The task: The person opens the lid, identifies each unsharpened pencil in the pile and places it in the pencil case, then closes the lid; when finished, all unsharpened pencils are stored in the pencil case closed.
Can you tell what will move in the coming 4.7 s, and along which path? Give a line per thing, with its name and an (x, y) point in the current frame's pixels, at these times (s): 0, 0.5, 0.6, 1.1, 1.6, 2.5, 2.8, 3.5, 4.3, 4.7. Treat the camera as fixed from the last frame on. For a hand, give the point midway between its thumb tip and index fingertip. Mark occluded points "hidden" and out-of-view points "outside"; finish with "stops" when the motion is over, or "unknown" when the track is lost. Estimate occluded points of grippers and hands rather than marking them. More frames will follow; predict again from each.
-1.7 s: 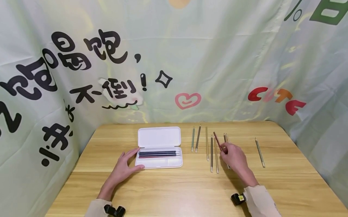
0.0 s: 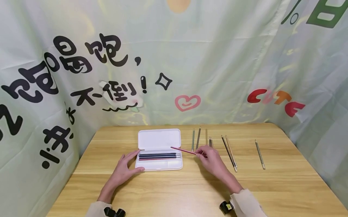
red pencil: (186, 151) (171, 150) (167, 150) (158, 151) stops
right hand: (199, 156) (184, 153) (179, 153) (169, 151) (168, 151) (188, 148) (200, 146) (209, 151) stops

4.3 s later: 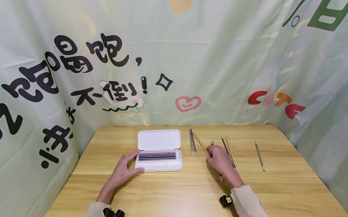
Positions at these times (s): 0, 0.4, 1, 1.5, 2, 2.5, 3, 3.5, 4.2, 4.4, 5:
yellow pencil: (202, 146) (201, 145) (196, 142) (187, 144) (174, 148) (159, 152) (158, 156) stops
right hand: (211, 153) (211, 152) (210, 150) (202, 151) (189, 154) (175, 155) (171, 157) (173, 151) (184, 133) (183, 133) (182, 141)

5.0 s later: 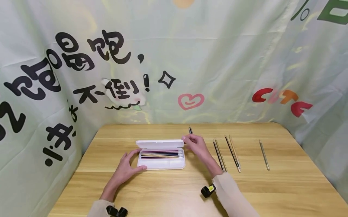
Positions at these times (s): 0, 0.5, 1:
right hand: (185, 139) (184, 153) (182, 156)

